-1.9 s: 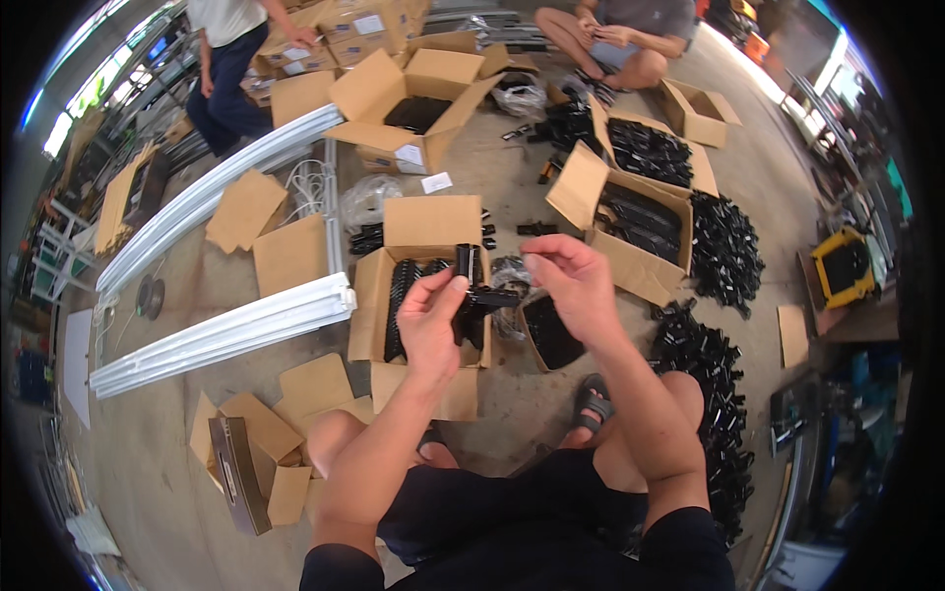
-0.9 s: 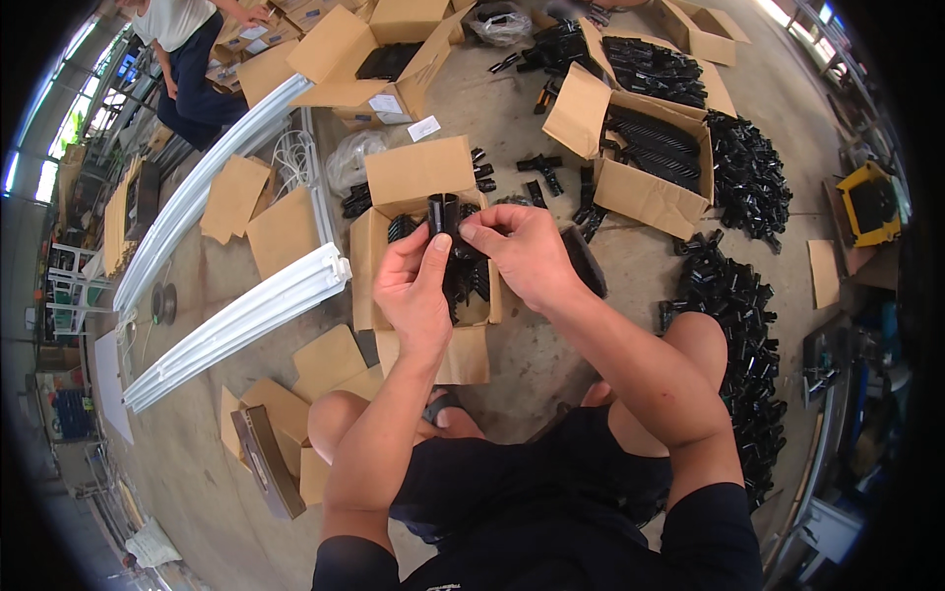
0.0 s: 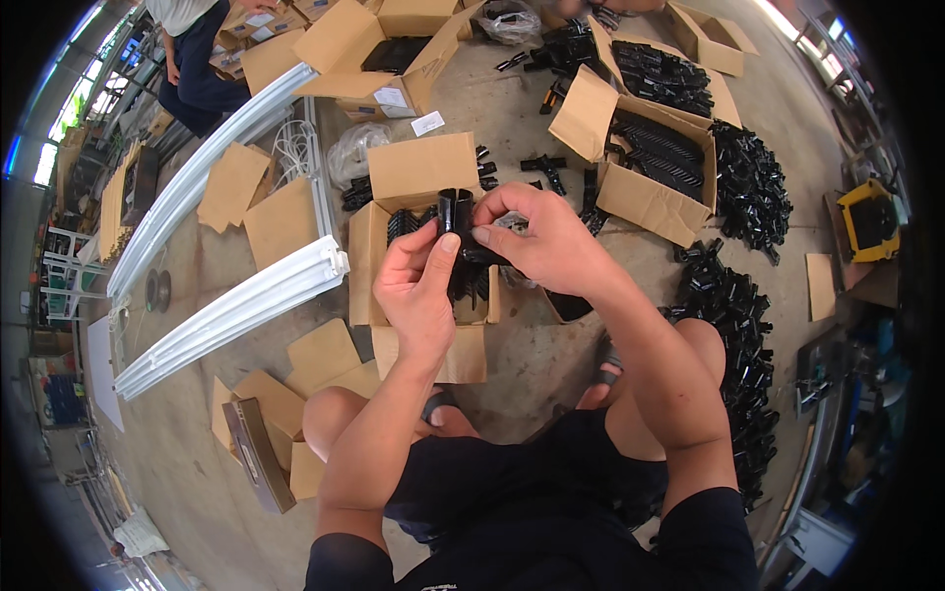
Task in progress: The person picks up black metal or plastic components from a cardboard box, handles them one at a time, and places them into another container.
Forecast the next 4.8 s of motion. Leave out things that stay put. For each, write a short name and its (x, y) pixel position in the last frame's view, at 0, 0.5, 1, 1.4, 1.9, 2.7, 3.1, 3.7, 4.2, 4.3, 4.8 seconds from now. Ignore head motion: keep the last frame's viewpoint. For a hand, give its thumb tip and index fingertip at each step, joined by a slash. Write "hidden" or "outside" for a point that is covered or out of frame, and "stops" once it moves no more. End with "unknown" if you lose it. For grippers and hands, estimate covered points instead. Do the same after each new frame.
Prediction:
black T-shaped pipe joint: (461, 233) (461, 236) (465, 236) (464, 231) (466, 228) (429, 240) (456, 235) (503, 229) (505, 253) (496, 253) (507, 261)
left hand: (446, 243)/(437, 225) (448, 242)/(439, 225) (450, 242)/(442, 226) (454, 241)/(445, 222) (458, 238)/(450, 221) (412, 227)/(417, 216) (416, 231)/(434, 223) (461, 246)/(477, 207) (489, 276)/(483, 234) (488, 276)/(479, 235) (501, 286)/(501, 256)
right hand: (485, 233)/(489, 228) (484, 234)/(489, 226) (485, 237)/(490, 226) (486, 236)/(491, 226) (489, 234)/(496, 224) (371, 520)/(339, 482) (457, 317)/(439, 271) (543, 198)/(524, 205) (518, 242)/(499, 243) (516, 253)/(497, 244) (508, 277)/(504, 247)

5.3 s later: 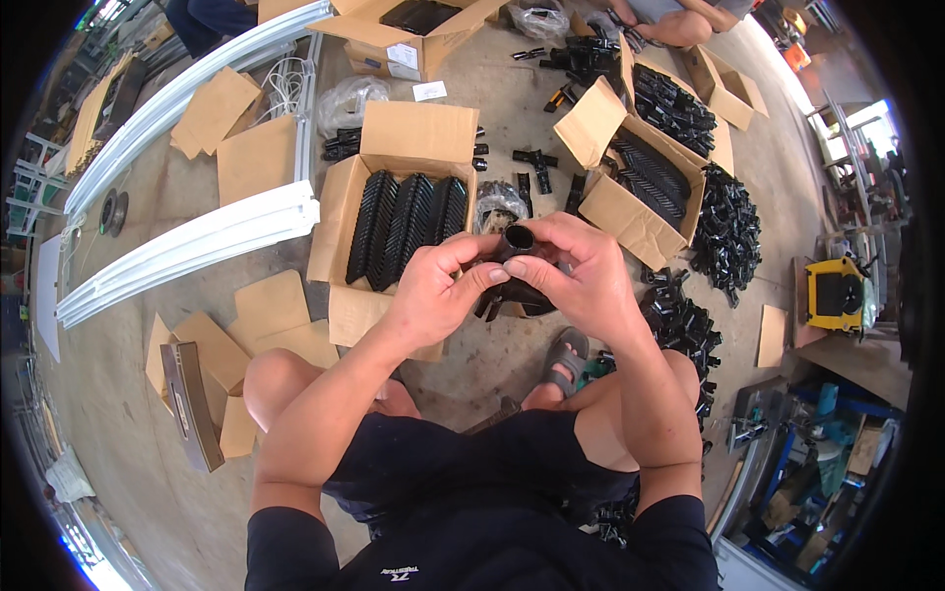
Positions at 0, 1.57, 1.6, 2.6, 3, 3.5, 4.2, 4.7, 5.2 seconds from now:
black T-shaped pipe joint: (512, 248) (479, 228) (480, 226) (449, 221) (446, 228) (461, 243) (458, 249) (464, 239) (480, 252)
left hand: (500, 269)/(506, 243) (481, 247)/(483, 226) (478, 243)/(479, 223) (450, 235)/(436, 206) (447, 243)/(434, 215) (464, 262)/(452, 227) (463, 266)/(452, 235) (463, 264)/(452, 229) (479, 271)/(478, 239)
right hand: (516, 266)/(518, 237) (535, 179)/(519, 174) (539, 178)/(528, 176) (522, 255)/(524, 255) (522, 228)/(521, 233) (488, 235)/(481, 220) (483, 255)/(465, 235) (492, 243)/(477, 198) (503, 256)/(496, 222)

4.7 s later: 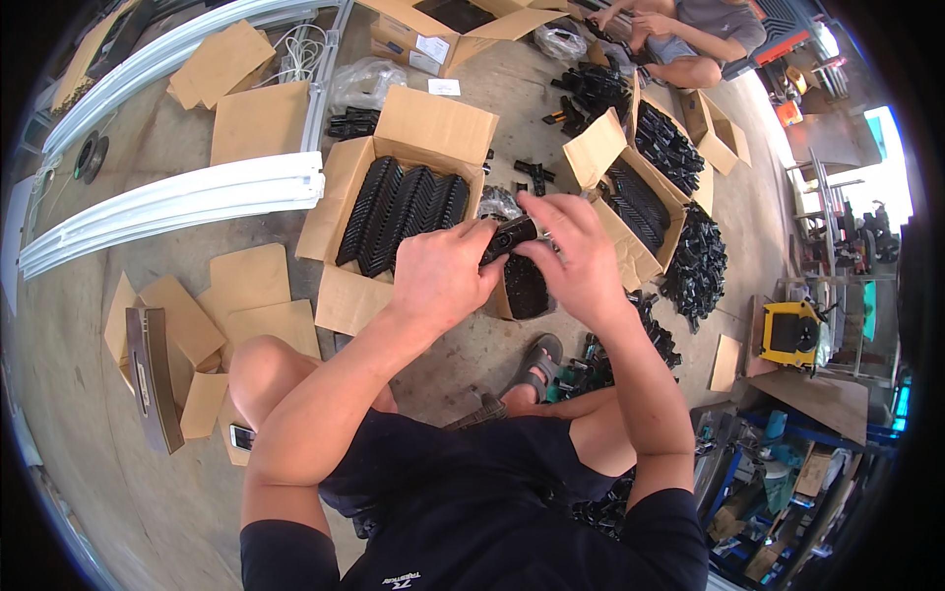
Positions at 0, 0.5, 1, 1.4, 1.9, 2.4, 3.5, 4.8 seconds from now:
black T-shaped pipe joint: (505, 239) (519, 254) (529, 237) (469, 192) (424, 170) (466, 180) (501, 250) (509, 225)
left hand: (496, 262)/(492, 228) (516, 271)/(516, 241) (521, 252)/(520, 233) (459, 170)/(454, 163) (400, 146)/(402, 136) (458, 169)/(450, 155) (486, 234)/(480, 216) (504, 239)/(496, 215)
right hand: (530, 247)/(529, 205) (542, 261)/(536, 229) (535, 244)/(533, 217) (544, 199)/(539, 214) (506, 224)/(507, 228) (490, 230)/(491, 233) (547, 235)/(544, 218) (527, 239)/(527, 231)

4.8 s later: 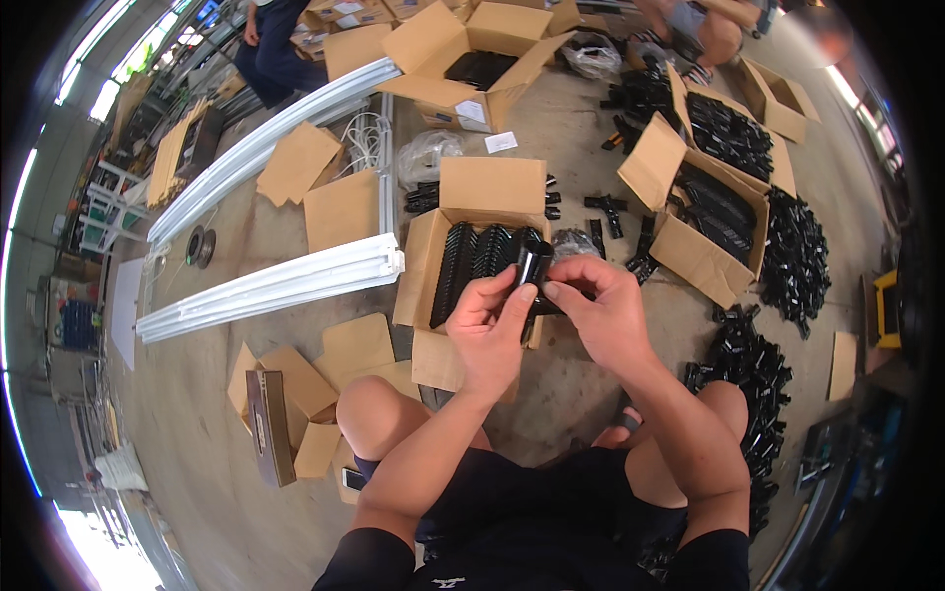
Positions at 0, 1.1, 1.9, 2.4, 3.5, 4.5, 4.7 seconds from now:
right hand: (551, 288)/(551, 279) (565, 290)/(566, 287) (570, 288)/(573, 285) (570, 285)/(571, 284) (559, 292)/(562, 286) (553, 295)/(558, 288) (550, 293)/(556, 286)

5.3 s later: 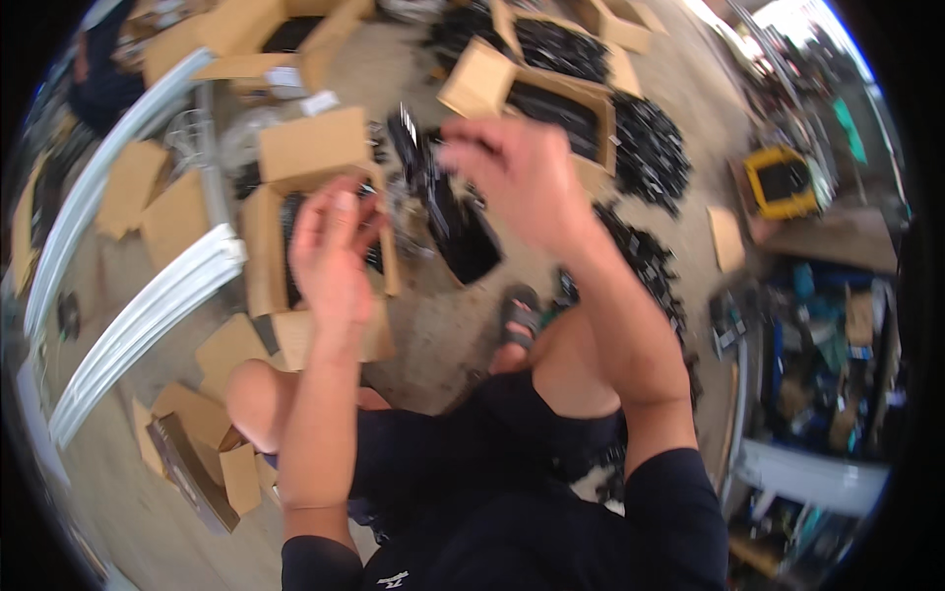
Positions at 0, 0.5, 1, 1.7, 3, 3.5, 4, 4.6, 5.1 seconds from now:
black T-shaped pipe joint: (425, 171) (680, 386) hidden hidden hidden hidden hidden hidden hidden
left hand: (335, 198)/(339, 184) (343, 212)/(362, 195) (364, 211)/(379, 196) (126, 238)/(149, 217) (320, 217)/(317, 228) (368, 231)/(382, 225) (367, 227)/(381, 218) (358, 234)/(371, 224) (359, 234)/(376, 227)
right hand: (451, 157)/(457, 138) (692, 379)/(691, 380) (705, 397)/(701, 400) (361, 260)/(364, 255) (381, 181)/(374, 167) (435, 191)/(413, 162) (697, 333)/(645, 305) (516, 335)/(544, 330) (512, 334)/(542, 295)

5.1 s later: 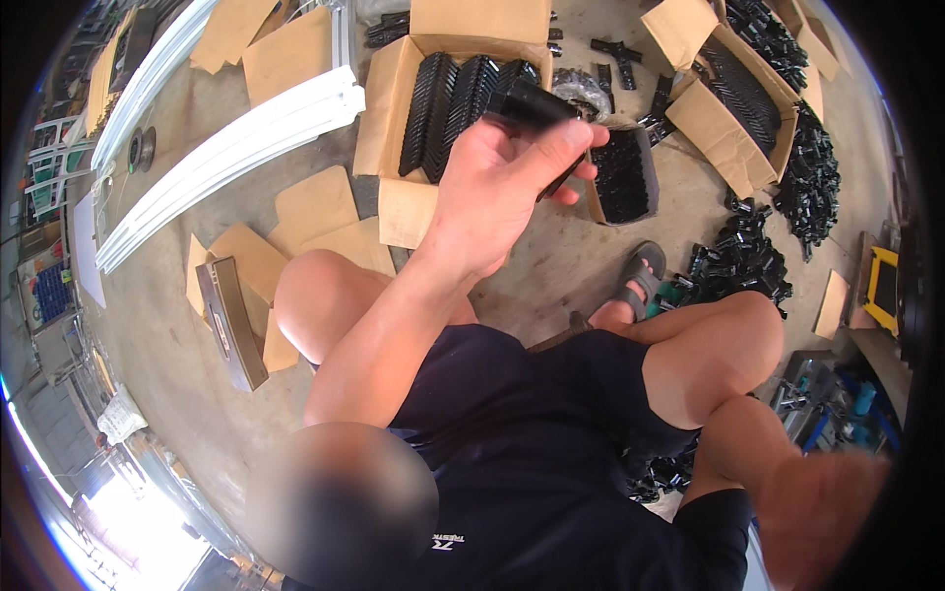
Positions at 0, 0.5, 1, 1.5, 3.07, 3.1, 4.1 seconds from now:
black pipe joint half: (533, 109) (577, 177) (536, 132) (527, 127) (554, 125) (551, 120) (572, 136)
black pipe joint half: (540, 117) (586, 163) (626, 120) (612, 144) (634, 151) (633, 145) (580, 111)
left hand: (578, 126)/(591, 126) (618, 219)/(603, 178) (569, 143)/(570, 113) (566, 138)/(560, 104) (602, 163)/(612, 129) (602, 159)/(611, 127) (590, 164)/(584, 130)
right hand: (671, 320)/(720, 295) (602, 180)/(601, 143) (653, 134)/(660, 108) (563, 199)/(561, 164) (578, 211)/(585, 173) (581, 212)/(591, 169) (604, 146)/(602, 123)

